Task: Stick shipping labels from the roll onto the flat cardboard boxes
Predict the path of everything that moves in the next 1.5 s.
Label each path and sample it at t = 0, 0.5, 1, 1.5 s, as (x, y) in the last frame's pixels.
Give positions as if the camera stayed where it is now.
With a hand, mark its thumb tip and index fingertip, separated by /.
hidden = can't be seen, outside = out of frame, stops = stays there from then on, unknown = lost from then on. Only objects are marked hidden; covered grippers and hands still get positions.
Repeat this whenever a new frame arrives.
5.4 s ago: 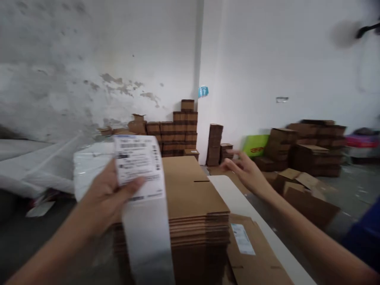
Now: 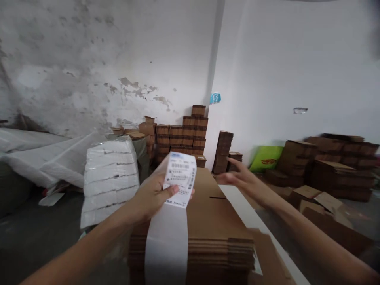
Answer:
white shipping label strip: (169, 222) (165, 195) hidden hidden
printed shipping label: (180, 180) (183, 135) (187, 181) hidden
left hand: (182, 187)/(186, 180) (130, 174)/(136, 169) unknown

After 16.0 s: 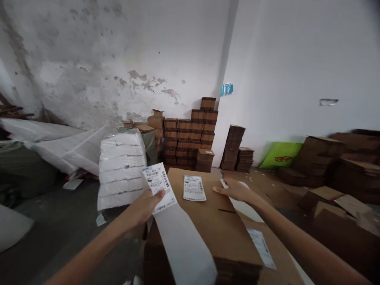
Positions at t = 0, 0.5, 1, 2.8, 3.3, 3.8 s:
white shipping label strip: hidden (189, 224) (178, 220) (200, 249) (167, 244) (188, 241)
flat cardboard box: (205, 218) (226, 227) (282, 246) (282, 246) (282, 246) hidden
printed shipping label: (194, 188) (208, 192) (265, 240) (265, 240) (265, 240) hidden
printed shipping label: hidden (173, 185) (165, 171) (181, 194) (194, 191) (194, 191)
printed shipping label: hidden hidden hidden (194, 230) (158, 206) (185, 201)
right hand: (211, 188)/(217, 187) (244, 209)/(242, 215) unknown

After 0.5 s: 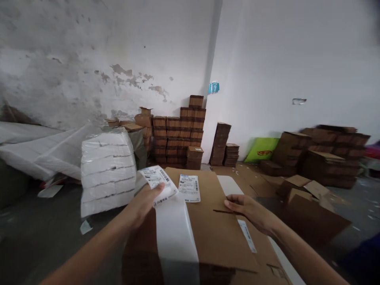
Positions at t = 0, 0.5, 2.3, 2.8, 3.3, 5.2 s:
white shipping label strip: (172, 222) (160, 219) (181, 245) (150, 245) (170, 239) (159, 232)
flat cardboard box: (203, 222) (251, 233) (251, 233) (251, 233) hidden hidden
printed shipping label: (189, 188) (240, 229) (240, 229) (240, 229) hidden hidden
printed shipping label: (158, 184) (148, 169) (165, 192) (179, 188) (179, 188) hidden
printed shipping label: hidden hidden (176, 227) (140, 206) (168, 199) hidden
left hand: (164, 183)/(165, 180) (162, 181)/(165, 175) (164, 181)/(172, 185) (147, 193)/(148, 195) (175, 191)/(172, 179) (164, 186)/(160, 174)

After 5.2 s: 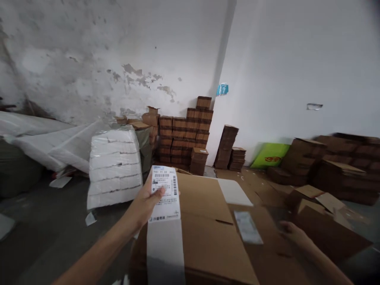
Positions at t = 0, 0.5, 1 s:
white shipping label strip: (166, 234) (178, 259) (177, 271)
printed shipping label: (164, 194) (172, 227) (169, 236)
left hand: (172, 187)/(167, 175) (160, 186)/(172, 191) (162, 195)/(172, 199)

